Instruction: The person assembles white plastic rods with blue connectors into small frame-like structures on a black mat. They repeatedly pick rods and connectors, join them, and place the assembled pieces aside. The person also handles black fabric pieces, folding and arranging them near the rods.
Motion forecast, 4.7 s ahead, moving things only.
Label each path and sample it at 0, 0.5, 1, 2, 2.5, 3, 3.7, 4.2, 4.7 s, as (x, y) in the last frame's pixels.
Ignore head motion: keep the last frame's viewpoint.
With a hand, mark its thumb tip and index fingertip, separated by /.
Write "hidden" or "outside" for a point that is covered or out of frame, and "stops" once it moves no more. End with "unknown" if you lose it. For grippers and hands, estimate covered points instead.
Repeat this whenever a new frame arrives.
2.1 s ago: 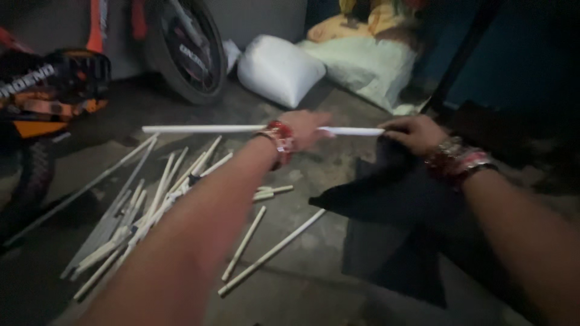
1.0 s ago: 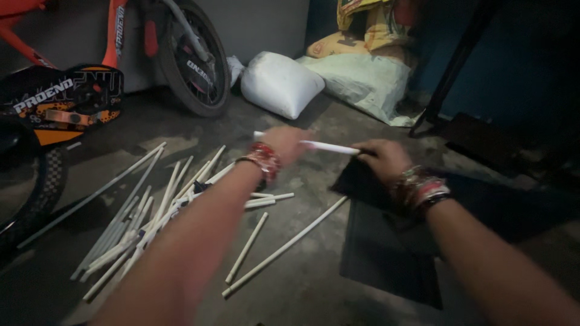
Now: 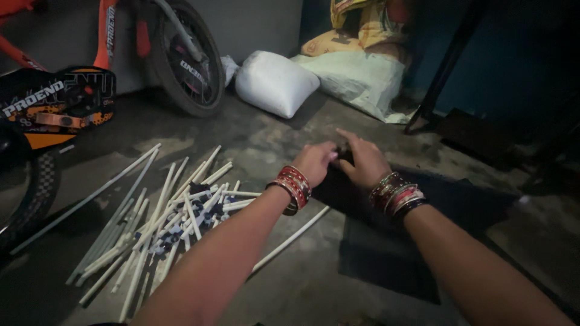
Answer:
long white plastic rod: (430, 178) (434, 186) (417, 220) (386, 228) (389, 227) (392, 228) stops
long white plastic rod: (284, 245) (284, 245) (284, 245) (300, 219) (261, 201) (247, 168) (248, 167) stops
black fabric panel: (417, 201) (407, 210) (397, 239) (389, 229) (396, 219) (406, 219) (411, 222) stops
left hand: (335, 152)/(336, 148) (339, 192)/(332, 185) (337, 206)/(335, 205) (295, 246)/(293, 247) (280, 222)/(283, 214) (255, 184)/(259, 172) (262, 182)/(259, 179) stops
right hand: (340, 164)/(340, 131) (362, 143)/(356, 128) (351, 185)/(347, 169) (350, 213)/(352, 205) (373, 189)/(367, 179) (368, 182)/(368, 179) (369, 185)/(367, 183) stops

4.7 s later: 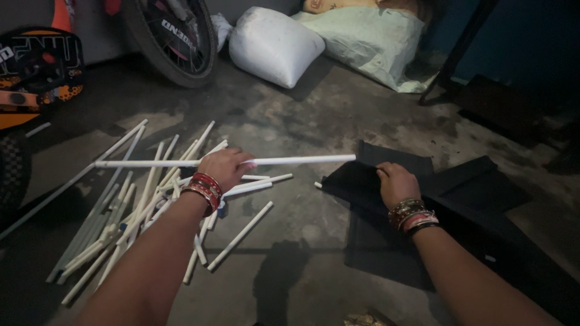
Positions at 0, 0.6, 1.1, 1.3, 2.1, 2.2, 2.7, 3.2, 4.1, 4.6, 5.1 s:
long white plastic rod: (227, 163) (223, 162) (231, 162) (234, 161) (311, 181) (335, 187) (409, 206) (409, 204) (401, 177) (390, 189) (394, 198)
black fabric panel: (426, 212) (425, 213) (424, 211) (424, 212) (421, 210) (416, 211) (415, 216) (420, 214) (418, 198) (402, 205) (402, 213)
left hand: (253, 165)/(252, 162) (249, 165)/(248, 162) (263, 169)/(263, 163) (265, 169)/(265, 164) (268, 176)/(263, 174) (291, 179)/(283, 176) (306, 185)/(302, 180) (302, 178)/(301, 174) (316, 185)/(310, 185) (321, 196)/(318, 188) (326, 210)/(331, 205)
right hand: (380, 169)/(379, 168) (379, 170)/(377, 169) (363, 173)/(361, 169) (360, 178)/(357, 175) (344, 184)/(340, 181) (334, 184)/(331, 181) (322, 195)/(322, 183) (334, 188)/(330, 180) (370, 195)/(386, 168) (399, 215)/(413, 212) (416, 224)/(415, 231)

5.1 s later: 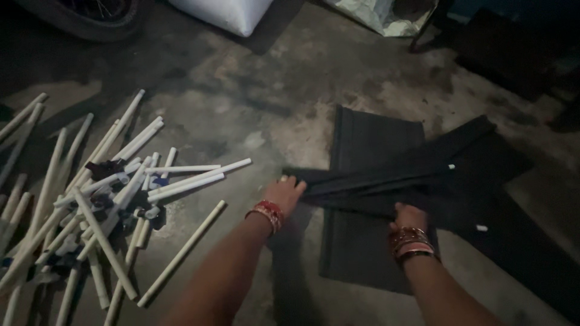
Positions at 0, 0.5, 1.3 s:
long white plastic rod: (388, 210) (342, 148) (295, 133)
long white plastic rod: (373, 179) (335, 113) (266, 119)
black fabric panel: (382, 192) (346, 125) (285, 116)
left hand: (294, 195)/(300, 187) (265, 191)/(265, 173) (266, 184)/(249, 160)
right hand: (397, 203)/(396, 209) (379, 180)/(380, 176) (339, 191)/(340, 185)

